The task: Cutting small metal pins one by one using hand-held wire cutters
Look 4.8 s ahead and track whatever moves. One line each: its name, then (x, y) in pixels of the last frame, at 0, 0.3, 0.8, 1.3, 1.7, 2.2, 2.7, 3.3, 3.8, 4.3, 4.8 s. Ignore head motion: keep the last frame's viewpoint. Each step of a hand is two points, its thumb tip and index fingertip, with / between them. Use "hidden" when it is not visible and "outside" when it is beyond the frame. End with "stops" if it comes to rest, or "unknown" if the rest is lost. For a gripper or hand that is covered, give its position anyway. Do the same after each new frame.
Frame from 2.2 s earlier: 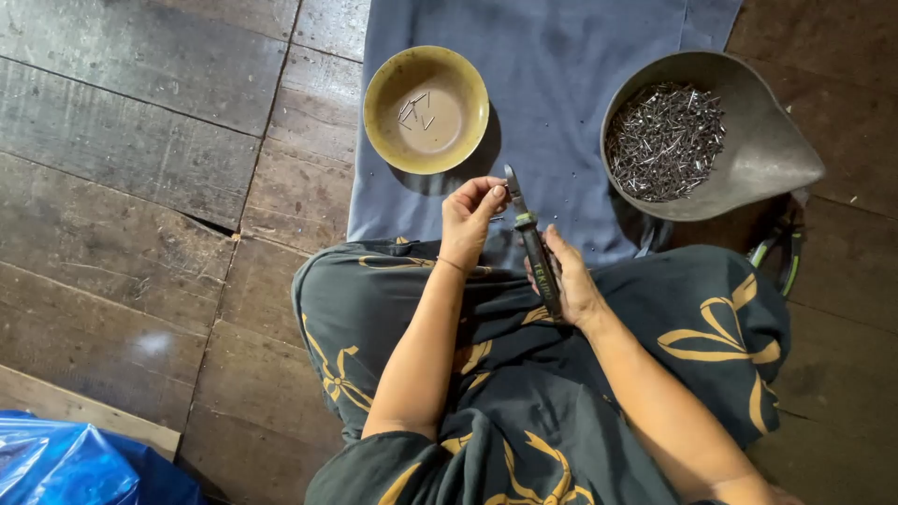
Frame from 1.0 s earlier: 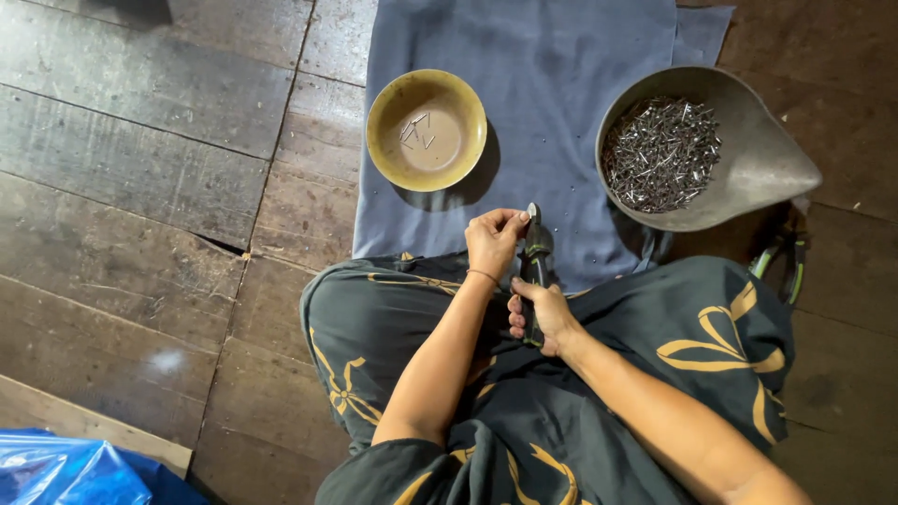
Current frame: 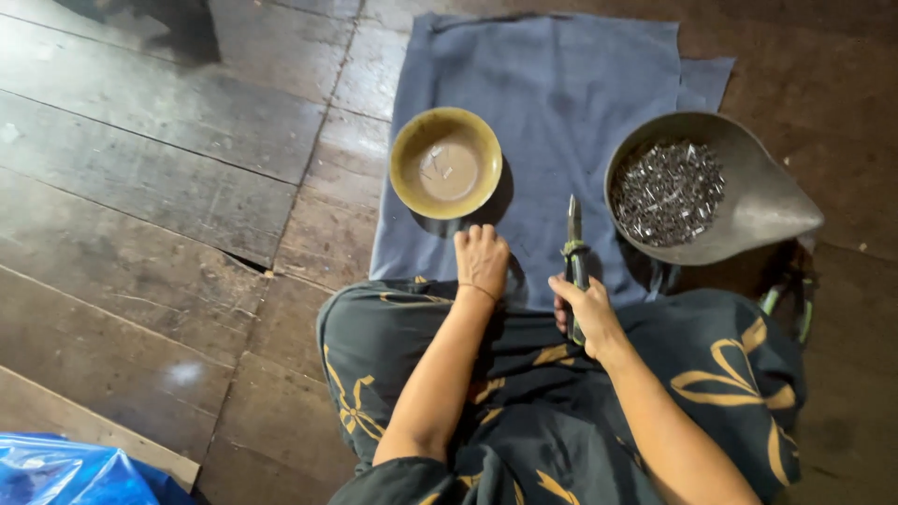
black and green wire cutters: (575, 269) (571, 268) (539, 283) (539, 278) (537, 282) (542, 289) (543, 296) (538, 287) (536, 289) (536, 290) (550, 296)
small metal pin: hidden hidden (506, 225) (515, 225) (523, 227) (537, 233) (536, 242) (529, 232) (524, 231) (530, 234) (544, 239)
left hand: (499, 248)/(499, 251) (509, 236)/(507, 232) (499, 223)/(498, 221) (511, 226)/(511, 227) (521, 231)/(519, 227) (535, 234)/(535, 236) (535, 242)/(533, 247) (527, 229)/(527, 233) (526, 231)/(525, 230) (525, 236)/(526, 236) (542, 238)/(542, 243)
right hand: (549, 278)/(555, 286) (577, 258)/(554, 279) (543, 289)/(539, 281) (557, 267)/(525, 279) (555, 268)/(514, 281) (521, 293)/(523, 315) (519, 308)/(519, 316) (549, 271)/(518, 311) (543, 287)/(521, 306) (552, 276)/(513, 297) (530, 297)/(522, 310)

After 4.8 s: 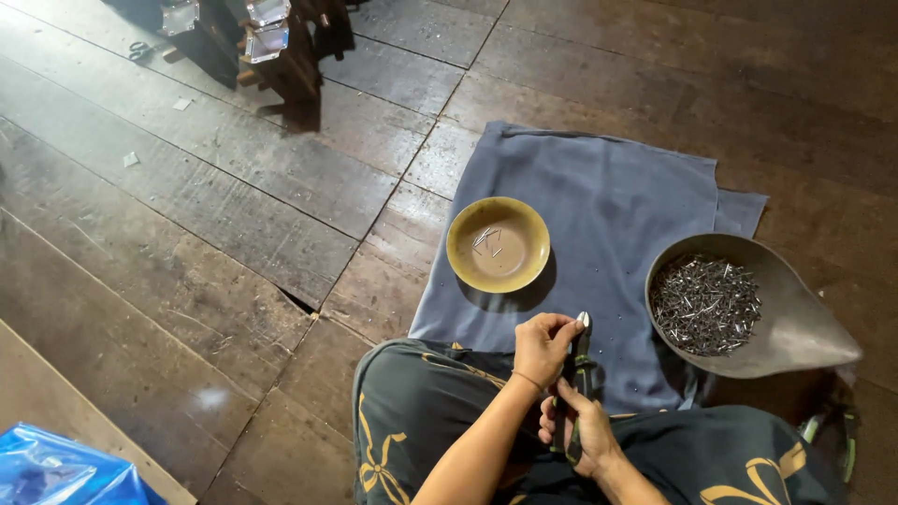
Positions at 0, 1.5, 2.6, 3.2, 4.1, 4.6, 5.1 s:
black and green wire cutters: (579, 382) (629, 359) (616, 356) (576, 371) stops
small metal pin: hidden hidden (547, 323) (544, 313) (540, 314) (553, 315) (570, 317)
left hand: (579, 323)/(577, 328) (539, 309)/(538, 313) (549, 321)/(537, 306) (542, 316)/(528, 290) (540, 319)/(528, 292) (556, 319)/(552, 306) (568, 317)/(566, 317)
right hand: (559, 379)/(550, 391) (608, 362)/(612, 374) (624, 362)/(600, 355) (576, 380)/(584, 365) (574, 378)/(570, 367) (587, 359)/(556, 366) (559, 371)/(544, 395)

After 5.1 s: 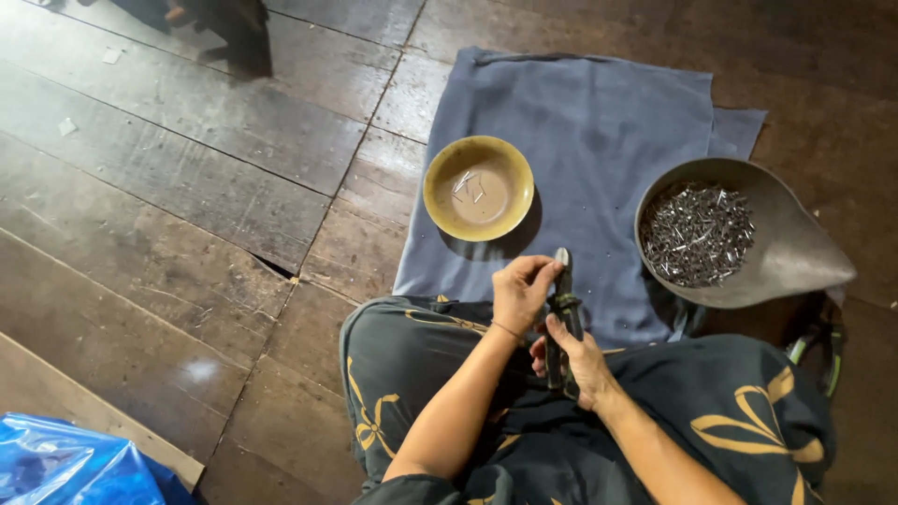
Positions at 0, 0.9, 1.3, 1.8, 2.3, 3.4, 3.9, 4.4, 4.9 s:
black and green wire cutters: (564, 317) (566, 328) (577, 312) (574, 322) (568, 343) (563, 360) (567, 363) (626, 333) (616, 342)
small metal pin: (558, 262) (563, 274) (564, 261) (570, 266) (558, 281) (559, 296) (562, 298) hidden hidden
left hand: (556, 262)/(554, 262) (559, 275)/(558, 281) (564, 261)/(566, 268) (572, 268)/(570, 272) (556, 277)/(560, 289) (552, 294)/(554, 292) (560, 293)/(558, 306) (506, 238)/(503, 229) (524, 299)/(529, 286)
right hand: (549, 318)/(536, 342) (543, 343)/(541, 359) (580, 308)/(550, 308) (599, 310)/(542, 332) (571, 354)/(548, 340) (585, 350)/(537, 347) (538, 366)/(544, 391) (596, 339)/(594, 346) (595, 342)/(592, 354)

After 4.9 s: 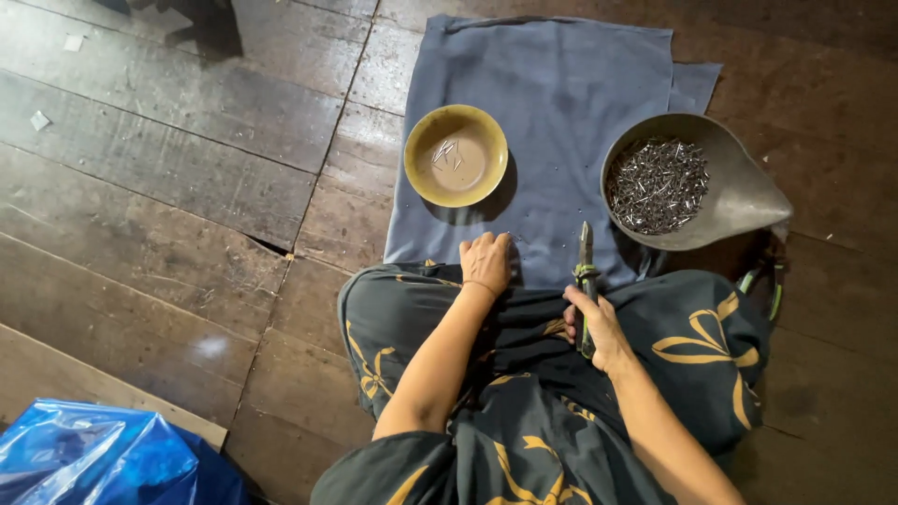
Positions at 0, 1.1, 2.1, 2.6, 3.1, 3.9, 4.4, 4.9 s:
black and green wire cutters: (585, 288) (555, 294) (542, 310) (543, 302) (547, 298) (547, 300) (594, 252) (613, 248)
small metal pin: hidden (542, 239) (534, 259) (534, 246) (539, 244) (543, 248) hidden hidden
left hand: (504, 256)/(508, 244) (541, 240)/(536, 237) (531, 258)/(529, 260) (533, 243)/(535, 251) (537, 244)/(538, 247) (542, 246)/(540, 250) (461, 172)/(442, 161) (520, 238)/(523, 237)
right hand: (567, 288)/(565, 299) (571, 284)/(534, 301) (522, 315)/(518, 326) (545, 301)/(525, 308) (561, 290)/(520, 295) (527, 301)/(523, 313) (573, 253)/(579, 285) (589, 257)/(592, 260)

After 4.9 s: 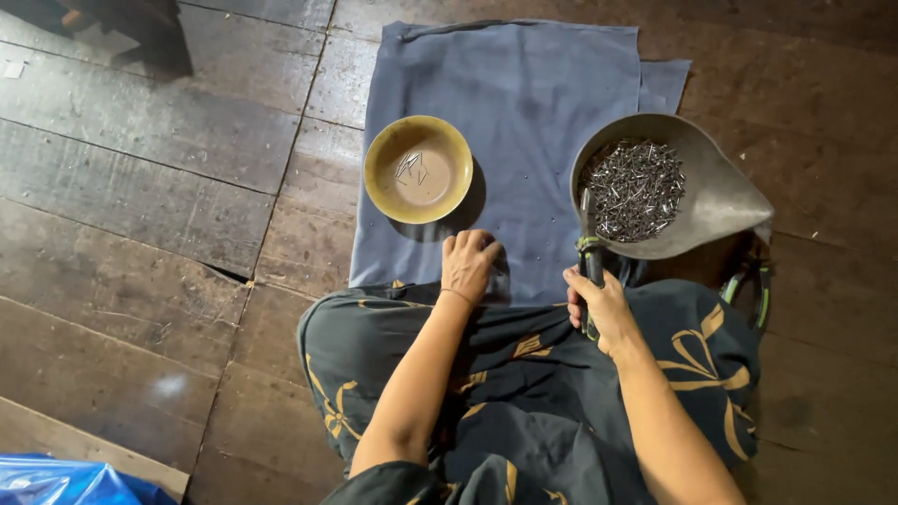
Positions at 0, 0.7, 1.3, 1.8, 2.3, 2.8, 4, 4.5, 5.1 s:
black and green wire cutters: (589, 261) (551, 277) (533, 279) (528, 288) (528, 303) (520, 303) (543, 270) (546, 268) (532, 276)
small metal pin: hidden (496, 229) (507, 227) (518, 235) (519, 246) (474, 238) hidden hidden hidden
left hand: (494, 253)/(497, 252) (492, 231)/(488, 226) (506, 230)/(503, 224) (515, 237)/(514, 234) (518, 245)/(515, 249) (473, 236)/(471, 241) (483, 254)/(484, 256) (487, 252)/(491, 237) (476, 236)/(476, 227)
right hand: (565, 272)/(568, 275) (557, 284)/(548, 265) (552, 268)/(525, 289) (523, 287)/(506, 302) (504, 306)/(504, 321) (496, 315)/(504, 326) (522, 270)/(529, 288) (549, 270)/(535, 277) (535, 272)/(529, 277)

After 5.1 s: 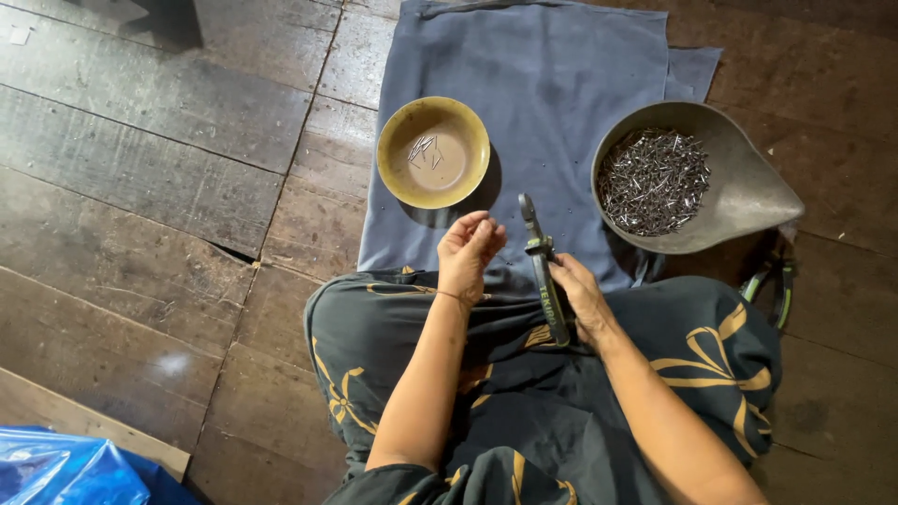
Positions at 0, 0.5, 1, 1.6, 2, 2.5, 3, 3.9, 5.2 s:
black and green wire cutters: (543, 267) (536, 272) (535, 270) (534, 283) (533, 305) (518, 299) (567, 260) (522, 281) (523, 275)
small metal pin: (492, 220) (507, 219) (515, 217) (530, 224) (528, 247) (490, 226) hidden hidden hidden
left hand: (487, 223)/(487, 214) (503, 222)/(499, 218) (511, 219)/(509, 213) (532, 224)/(524, 227) (529, 245)/(524, 250) (488, 223)/(490, 232) (499, 244)/(498, 247) (489, 232)/(489, 225) (496, 226)/(495, 222)
right hand: (547, 263)/(540, 268) (531, 258)/(533, 252) (553, 256)/(511, 295) (515, 282)/(506, 304) (504, 315)/(508, 325) (495, 318)/(499, 318) (541, 273)/(545, 273) (517, 286)/(526, 266) (549, 255)/(498, 281)

